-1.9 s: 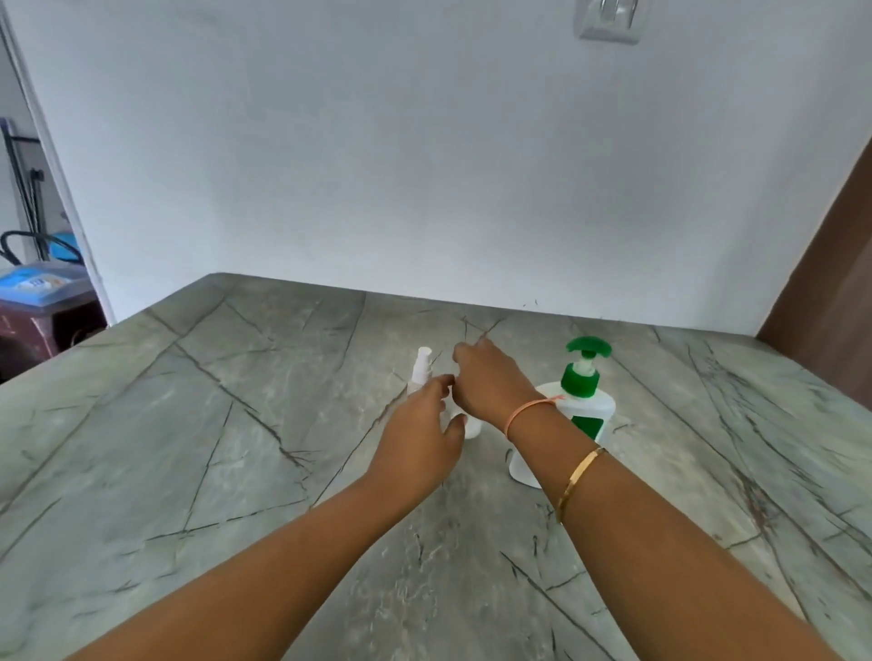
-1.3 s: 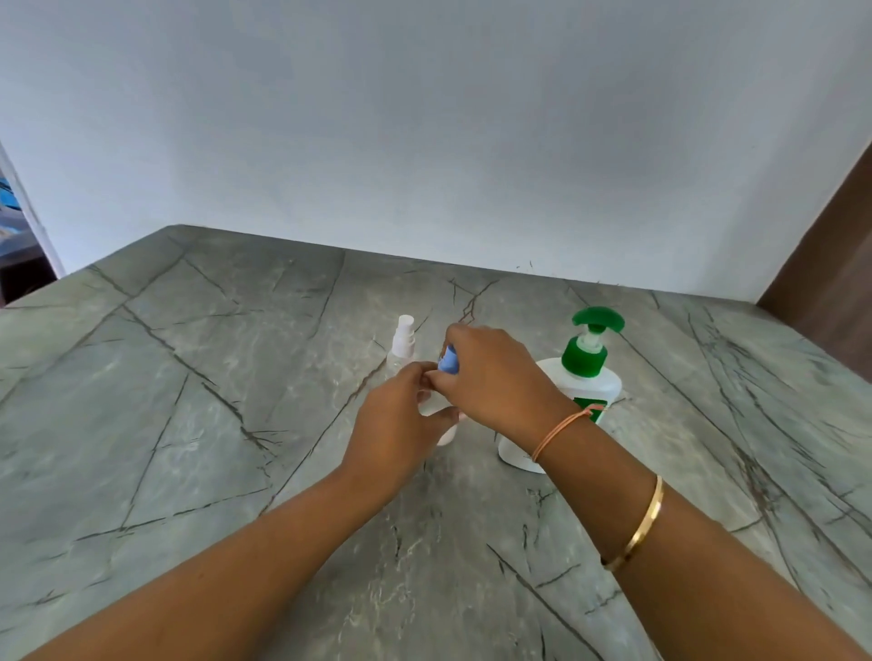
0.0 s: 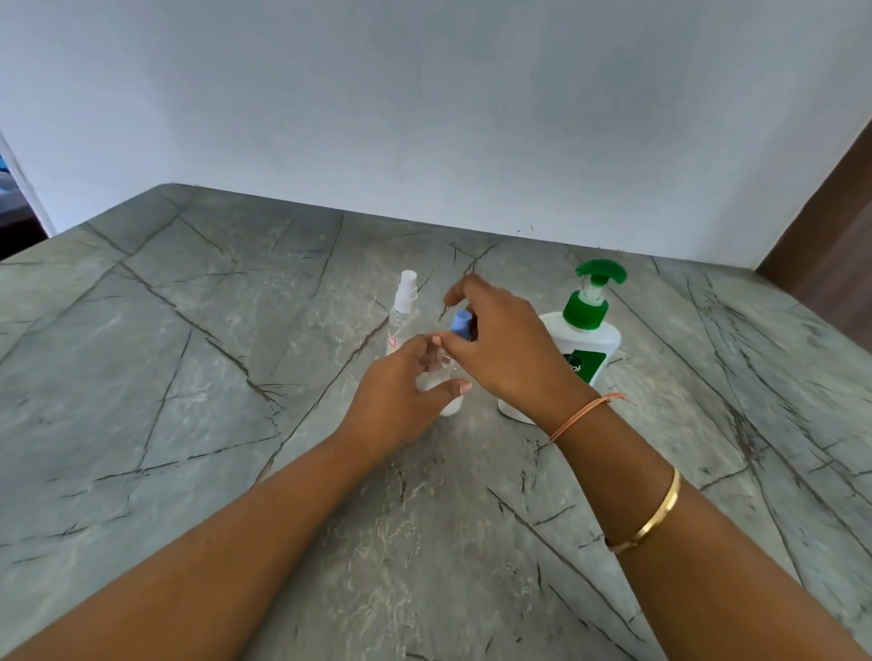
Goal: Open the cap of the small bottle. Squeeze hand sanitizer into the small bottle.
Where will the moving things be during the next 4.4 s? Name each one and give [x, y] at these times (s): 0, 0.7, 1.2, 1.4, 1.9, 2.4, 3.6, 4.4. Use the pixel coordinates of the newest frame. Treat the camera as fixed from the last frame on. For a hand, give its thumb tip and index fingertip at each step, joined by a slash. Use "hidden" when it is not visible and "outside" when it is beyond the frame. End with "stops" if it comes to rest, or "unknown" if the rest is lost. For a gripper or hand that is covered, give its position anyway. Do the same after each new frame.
small clear plastic bottle: [448, 382] [442, 382] [447, 378] [445, 381] [444, 385] [448, 382] [449, 383] [463, 358]
blue spray cap with dip tube: [462, 324] [452, 324] [465, 319] [463, 326] [459, 323] [474, 313] [503, 421] [518, 427]
left hand: [469, 381]/[449, 338] [467, 384]/[449, 348] [469, 381]/[448, 337] [470, 379]/[456, 334] [470, 384]/[451, 343] [472, 383]/[449, 334] [471, 383]/[453, 332] [485, 371]/[474, 312]
right hand: [434, 327]/[440, 289] [424, 318]/[439, 311] [434, 319]/[455, 311] [446, 334]/[444, 316] [431, 336]/[432, 304] [463, 319]/[450, 299] [477, 413]/[506, 397] [624, 269]/[608, 249]

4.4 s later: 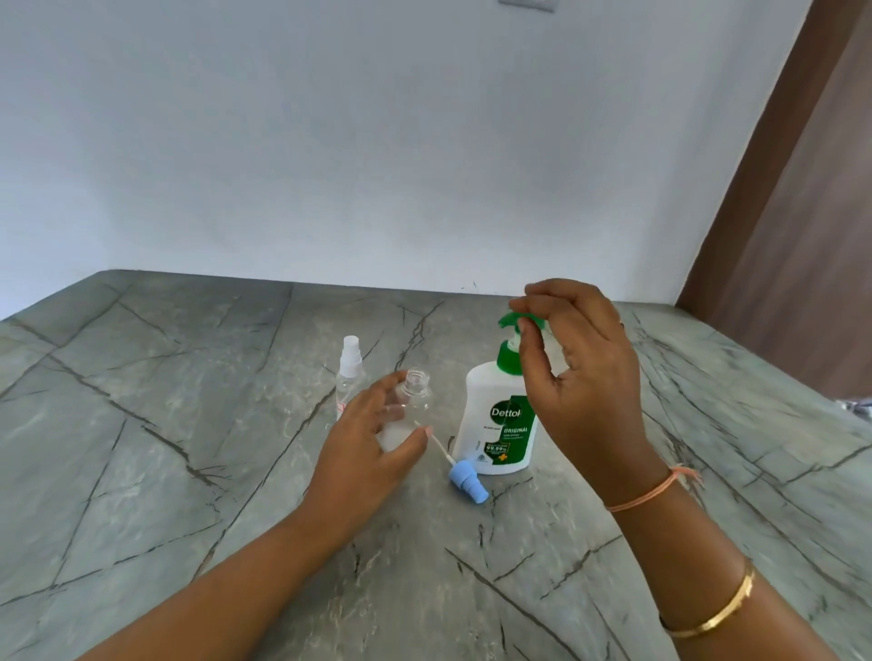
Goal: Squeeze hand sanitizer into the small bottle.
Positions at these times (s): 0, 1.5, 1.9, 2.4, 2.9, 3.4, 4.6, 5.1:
small clear plastic bottle: [406, 416] [456, 359] [463, 345] [459, 338] [448, 346] stops
left hand: [431, 426]/[414, 369] [499, 373]/[446, 331] [488, 364]/[462, 318] [463, 368]/[478, 295] [460, 377]/[439, 322] stops

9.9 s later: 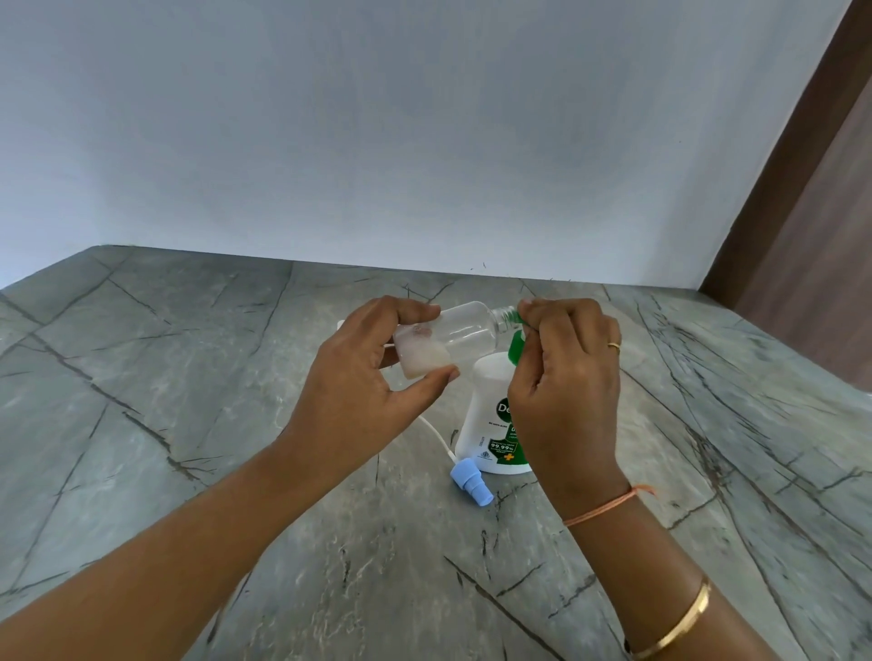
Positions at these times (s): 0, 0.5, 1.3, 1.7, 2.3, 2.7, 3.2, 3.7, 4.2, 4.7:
left hand: [462, 370]/[439, 310] [465, 366]/[443, 306] [463, 367]/[443, 307] [466, 376]/[440, 312] [473, 386]/[444, 324] stops
right hand: [543, 331]/[527, 310] [544, 324]/[535, 310] [543, 323]/[532, 311] [545, 325]/[531, 310] [538, 323]/[531, 309] [541, 324]/[526, 310] [537, 324]/[528, 310] [541, 325]/[528, 312] [532, 317]/[525, 309] [534, 326]/[520, 313]

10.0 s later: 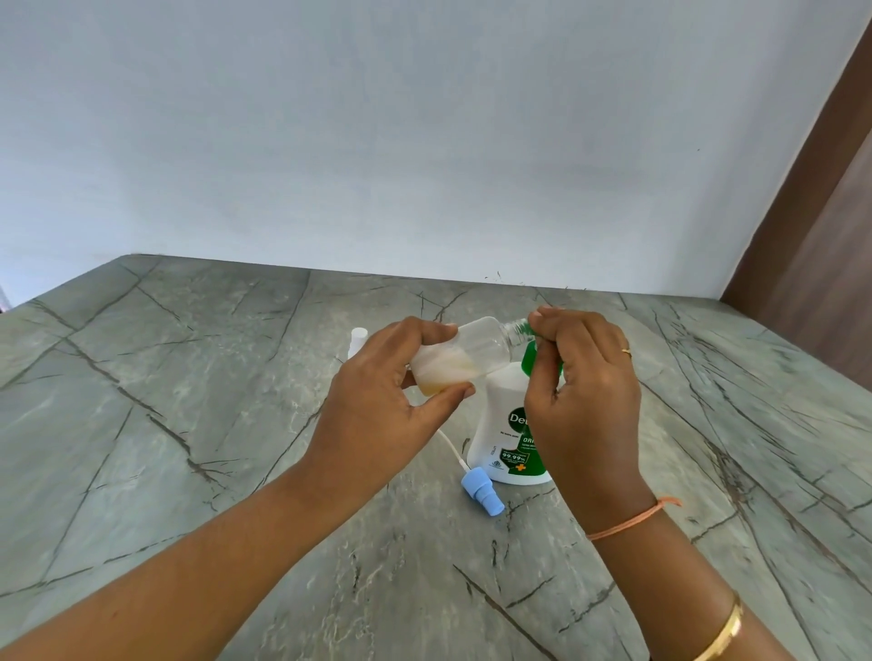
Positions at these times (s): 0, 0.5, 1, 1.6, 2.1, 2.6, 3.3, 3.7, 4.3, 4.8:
left hand: [478, 388]/[460, 331] [481, 384]/[465, 325] [480, 384]/[462, 327] [481, 387]/[456, 333] [482, 384]/[458, 330] [481, 390]/[459, 335] [478, 389]/[460, 337] [484, 385]/[466, 333] [477, 394]/[460, 342] [483, 388]/[473, 319]

